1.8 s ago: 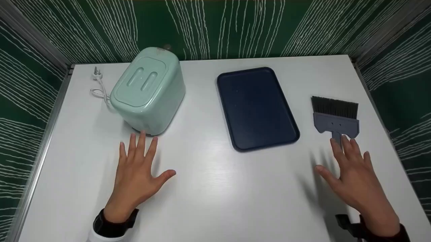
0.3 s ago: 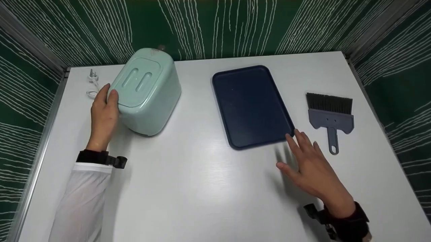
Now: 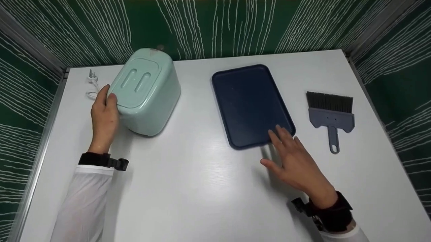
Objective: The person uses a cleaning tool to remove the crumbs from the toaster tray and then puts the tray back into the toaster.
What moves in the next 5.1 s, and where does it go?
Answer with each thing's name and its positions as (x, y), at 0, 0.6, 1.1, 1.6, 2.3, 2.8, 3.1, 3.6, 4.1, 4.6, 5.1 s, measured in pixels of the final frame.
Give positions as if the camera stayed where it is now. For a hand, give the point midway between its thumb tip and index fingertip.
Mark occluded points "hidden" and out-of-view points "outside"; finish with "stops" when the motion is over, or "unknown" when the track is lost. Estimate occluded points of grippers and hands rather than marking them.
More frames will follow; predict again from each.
mint green toaster: (145, 91) (145, 94) (145, 96) (144, 99) (143, 105) (142, 109) (141, 112) (140, 115) (140, 121) (138, 127) (138, 131)
left hand: (117, 87) (120, 91) (120, 95) (120, 100) (121, 109) (123, 117) (124, 120) (126, 125) (128, 134) (130, 142) (131, 148)
right hand: (275, 145) (242, 135) (211, 127) (184, 115) (174, 119) (176, 121) (176, 122) (177, 124) (177, 127) (178, 131) (179, 134)

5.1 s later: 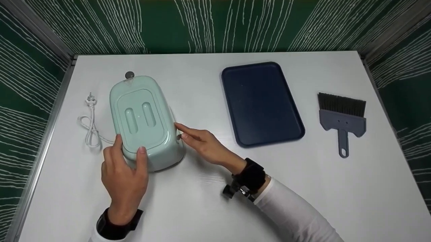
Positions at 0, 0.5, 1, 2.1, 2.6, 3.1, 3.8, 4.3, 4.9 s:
left hand: (139, 141) (140, 149) (141, 152) (141, 143) stops
right hand: (187, 129) (186, 132) (185, 133) (192, 158) (187, 166) (184, 163) (182, 166) stops

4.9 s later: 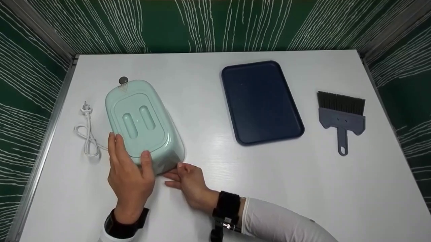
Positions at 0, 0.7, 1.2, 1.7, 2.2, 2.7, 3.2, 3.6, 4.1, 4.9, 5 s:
metal crumb tray with gray handle: hidden (168, 171) (167, 173) (170, 175) (171, 177) (173, 179) (174, 181) (174, 182) stops
right hand: (182, 164) (183, 166) (184, 167) (187, 173) (189, 176) (190, 179) (192, 181) (193, 184) (195, 187) stops

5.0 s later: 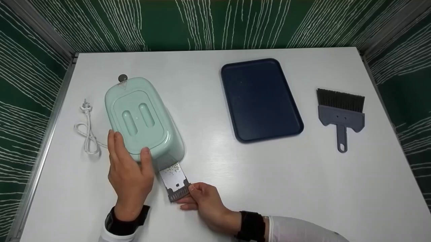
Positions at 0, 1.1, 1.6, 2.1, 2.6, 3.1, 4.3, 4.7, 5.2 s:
metal crumb tray with gray handle: (175, 182) (178, 185) (179, 187) (180, 188) (182, 190) (184, 191) (189, 196) (192, 197) (198, 193)
right hand: (195, 187) (199, 193) (202, 196) (205, 199) (208, 201) (212, 203) (221, 208) (224, 209) (232, 206)

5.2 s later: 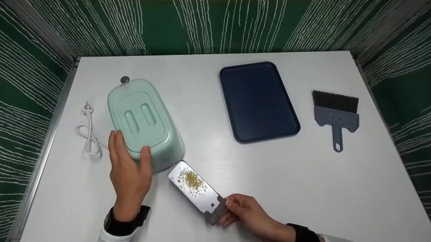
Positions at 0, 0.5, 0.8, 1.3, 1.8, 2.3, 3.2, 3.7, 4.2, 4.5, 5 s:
metal crumb tray with gray handle: (198, 192) (209, 171) (215, 160) (226, 139) (230, 130) (231, 125) (234, 122) (230, 120) (231, 119) (233, 120) (237, 122)
left hand: (142, 137) (154, 150) (180, 163) (202, 153) (237, 165) (242, 159) (228, 143) (219, 136) (215, 129) stops
right hand: (231, 204) (241, 188) (246, 179) (253, 165) (254, 159) (251, 156) (247, 157) (273, 139) (298, 125) (306, 121) (310, 119)

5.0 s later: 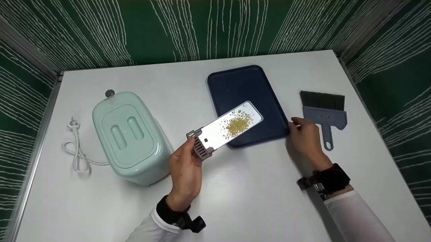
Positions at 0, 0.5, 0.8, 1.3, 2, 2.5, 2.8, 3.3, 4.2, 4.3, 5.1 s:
navy blue plastic tray: (249, 106) (248, 106) (249, 107) (250, 110) (251, 117) (251, 121) (253, 125) (253, 133) (253, 147) (254, 148) (257, 155)
right hand: (299, 120) (296, 122) (296, 124) (297, 129) (298, 138) (297, 146) (298, 153) (299, 163) (300, 179) (300, 180) (303, 189)

